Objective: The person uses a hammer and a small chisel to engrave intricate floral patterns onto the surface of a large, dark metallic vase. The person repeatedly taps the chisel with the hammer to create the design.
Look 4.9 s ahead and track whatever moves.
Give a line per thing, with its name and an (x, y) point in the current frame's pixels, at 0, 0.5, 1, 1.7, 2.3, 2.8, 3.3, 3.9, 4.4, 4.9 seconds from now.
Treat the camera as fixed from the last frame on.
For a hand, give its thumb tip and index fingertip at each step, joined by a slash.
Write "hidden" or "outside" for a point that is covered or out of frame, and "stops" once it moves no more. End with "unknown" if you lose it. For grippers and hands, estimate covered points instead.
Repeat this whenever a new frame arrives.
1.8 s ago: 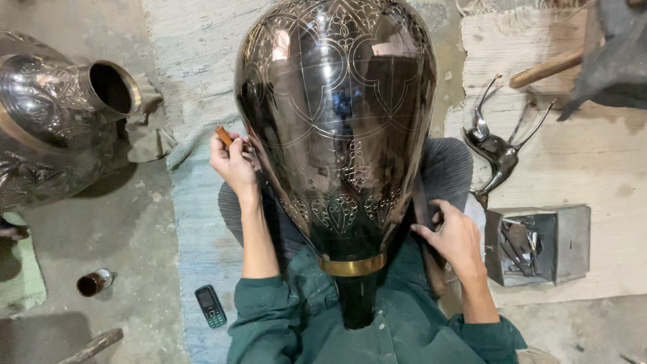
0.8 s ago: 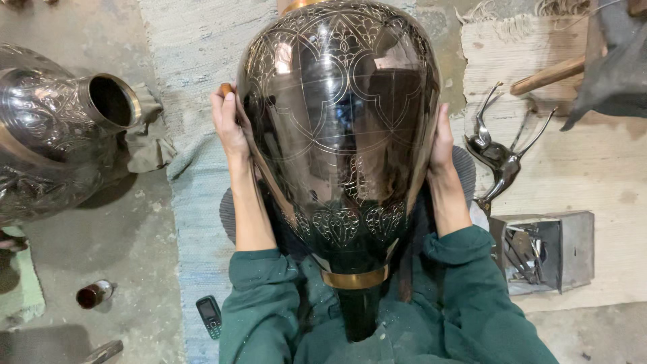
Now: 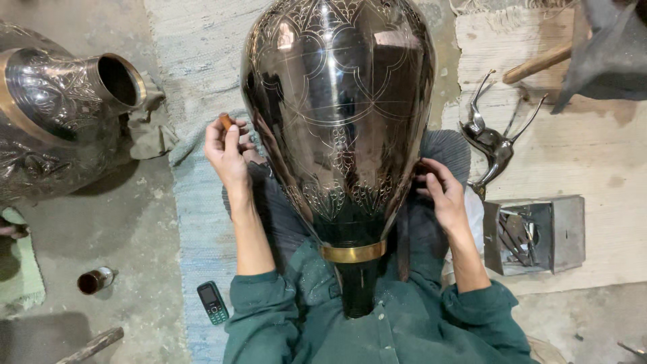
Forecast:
large dark metallic vase with gold band: (341, 126) (344, 127) (339, 127) (339, 125) (334, 115) stops
small orange-handled chisel: (227, 123) (242, 138) hidden hidden (240, 151) (262, 160) (266, 165) (287, 159) (289, 160) (302, 151)
flat wooden mallet stick: (404, 248) (404, 248) (404, 248) (404, 248) (396, 242) (415, 235) (449, 196) (442, 198) (426, 186) (420, 146)
left hand: (233, 125)/(231, 120) (248, 139)/(251, 140) (256, 96)/(272, 87) (240, 110)/(253, 102) (243, 152)/(246, 144) (279, 167)/(269, 150) (284, 172)/(271, 152) (307, 171)/(294, 145) (308, 169)/(293, 144) (319, 157)/(296, 133)
right hand: (427, 174)/(426, 157) (379, 155)/(439, 103) (369, 172)/(428, 120) (400, 170)/(431, 125) (395, 228)/(411, 200) (403, 231)/(416, 202) (419, 225)/(422, 208) (417, 224)/(425, 212) (417, 219)/(426, 207) (448, 171)/(457, 155)

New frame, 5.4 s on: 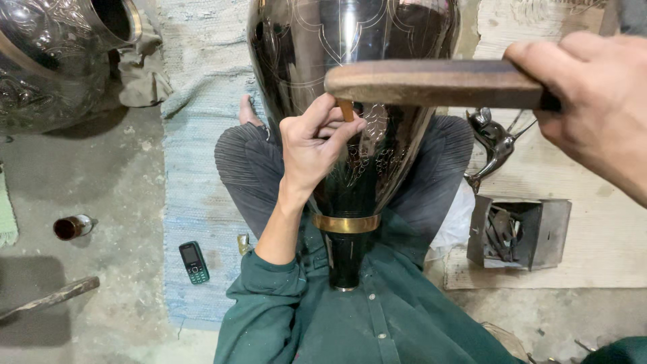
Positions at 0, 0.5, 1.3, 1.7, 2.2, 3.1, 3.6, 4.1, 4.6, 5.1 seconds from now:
small orange-handled chisel: (347, 111) (351, 113) (328, 121) (327, 120) (326, 123) (322, 129) (344, 106) (337, 121) (397, 113) (395, 113)
flat wooden mallet stick: (450, 84) (442, 77) (453, 76) (396, 63) (363, 99) (409, 63) (404, 64) (382, 76) (492, 118) (486, 112)
left hand: (359, 120)/(343, 109) (362, 124)/(351, 99) (345, 120)/(319, 101) (344, 120)/(325, 103) (343, 131)/(329, 124) (344, 123)/(320, 119) (359, 114)/(351, 100) (356, 122)/(341, 119) (396, 131)/(400, 107) (393, 132)/(410, 98)
right hand: (521, 84)/(513, 51) (522, 83)/(506, 49) (532, 94)/(513, 56) (516, 77)/(485, 29) (478, 69)/(443, 37) (502, 35)/(488, 27) (505, 61)/(479, 31) (503, 61)/(472, 42) (527, 149)/(532, 114) (516, 150)/(524, 119)

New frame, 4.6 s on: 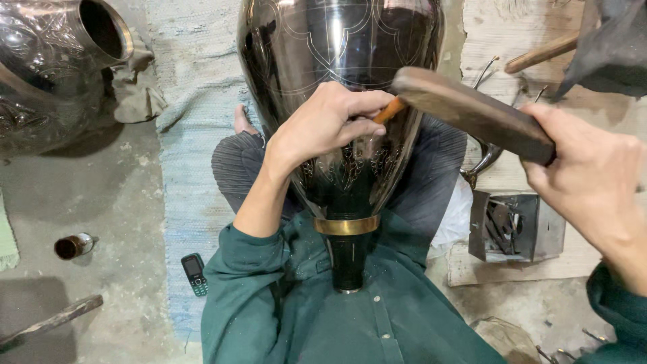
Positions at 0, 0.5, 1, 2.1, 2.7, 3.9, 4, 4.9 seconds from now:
small orange-handled chisel: (386, 113) (385, 113) (350, 111) (322, 127) (330, 117) (390, 133) (392, 135) (363, 119)
flat wooden mallet stick: (477, 115) (473, 109) (456, 123) (364, 91) (432, 94) (463, 162) (501, 168) (512, 109)
left hand: (387, 131)/(389, 108) (384, 132)/(398, 98) (356, 126)/(359, 87) (338, 125)/(320, 113) (345, 120)/(329, 100) (385, 146)/(406, 122) (385, 148)/(406, 126) (358, 137)/(374, 105)
right hand: (516, 144)/(519, 109) (506, 145)/(512, 114) (490, 149)/(490, 128) (487, 87)/(433, 51) (500, 105)/(490, 72) (474, 180)/(492, 169) (473, 181)/(495, 168) (481, 157)/(506, 121)

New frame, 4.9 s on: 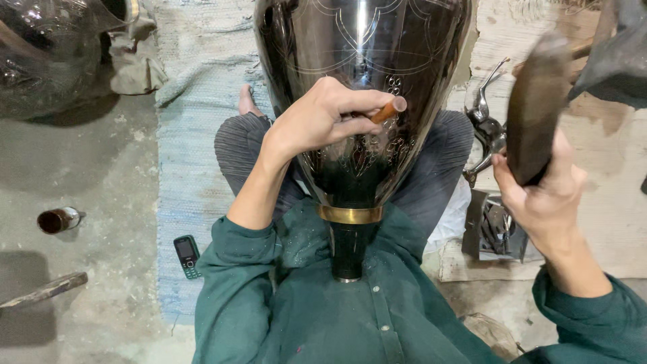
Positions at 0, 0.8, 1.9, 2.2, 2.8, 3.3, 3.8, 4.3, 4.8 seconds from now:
small orange-handled chisel: (384, 113) hidden (374, 110) (386, 125) (338, 116) (333, 130) (362, 101) (369, 102) (370, 102)
flat wooden mallet stick: (536, 113) (377, 101) (485, 81) (469, 149) (461, 101) (421, 101) (459, 69) (462, 85) (473, 75)
left hand: (376, 131)/(398, 99) (343, 125)/(329, 115) (370, 125)/(383, 92) (381, 138)/(405, 116) (356, 114)/(328, 98) (354, 118)/(336, 103) (371, 112)/(364, 84) (382, 109)/(372, 92) (380, 115)/(374, 83)
right hand: (498, 160)/(529, 125) (510, 93)/(426, 69) (529, 132)/(527, 81) (506, 166)/(515, 134) (513, 141)/(500, 88) (524, 91)/(481, 61) (544, 98)/(540, 46) (553, 113)/(534, 64) (547, 107)/(536, 56)

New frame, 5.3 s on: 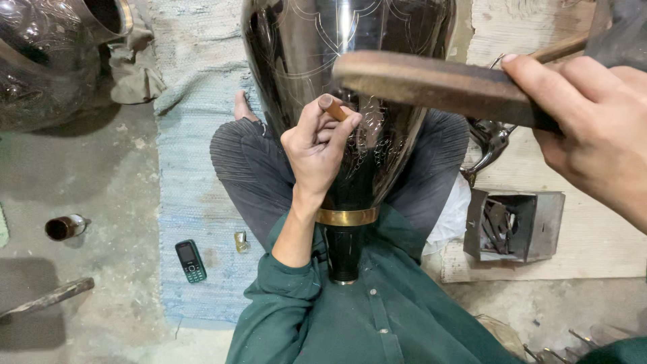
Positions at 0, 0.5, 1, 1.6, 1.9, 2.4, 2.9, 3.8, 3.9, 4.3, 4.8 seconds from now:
small orange-handled chisel: (338, 112) (342, 109) hidden hidden hidden hidden (424, 113) (432, 137) (432, 138) (433, 141) (430, 146)
flat wooden mallet stick: (455, 89) (473, 44) (409, 98) (382, 130) (402, 123) (403, 142) (496, 140) (469, 173) (445, 175) (442, 181) (459, 193)
left hand: (355, 115)/(336, 94) (353, 116)/(345, 92) (350, 123)/(339, 115) (341, 140)/(334, 135) (347, 137)/(339, 128) (348, 137)/(337, 128) (413, 136)/(438, 97) (416, 149)/(448, 132) (417, 150)/(450, 135) (416, 152)/(447, 142) (412, 153)/(448, 146)
right hand: (543, 116)/(510, 61) (522, 92)/(517, 35) (508, 88)/(460, 52) (475, 119)/(415, 84) (480, 120)/(425, 85) (478, 137)/(439, 94) (456, 184)/(471, 179) (445, 202)/(463, 197) (440, 205)/(458, 191) (432, 212)/(453, 199) (442, 209)/(459, 203)

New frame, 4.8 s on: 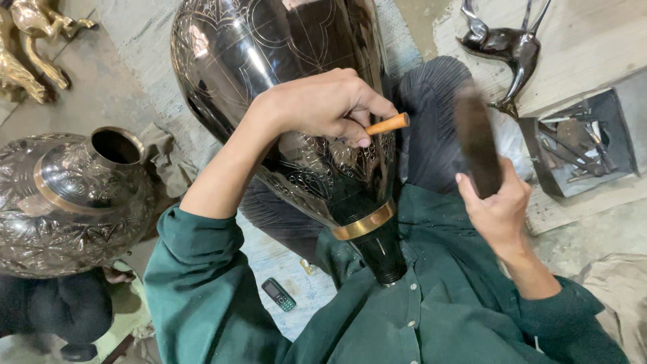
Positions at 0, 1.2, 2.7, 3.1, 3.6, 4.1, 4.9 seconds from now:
small orange-handled chisel: (382, 126) (362, 97) (375, 104) (375, 104) (369, 105) (365, 105) (347, 99)
flat wooden mallet stick: (477, 145) (464, 76) (428, 144) (454, 128) (481, 100) (498, 90) (443, 58)
left hand: (365, 143)/(403, 115) (365, 120)/(367, 83) (362, 127)/(392, 90) (366, 127)/(393, 93) (366, 128)/(388, 88) (362, 126)/(378, 89) (351, 121)/(350, 83)
right hand: (462, 172)/(483, 156) (505, 116)/(501, 77) (434, 184)/(446, 156) (467, 162)/(480, 135) (484, 138)/(505, 100) (480, 139)/(503, 105) (502, 87)/(482, 44)

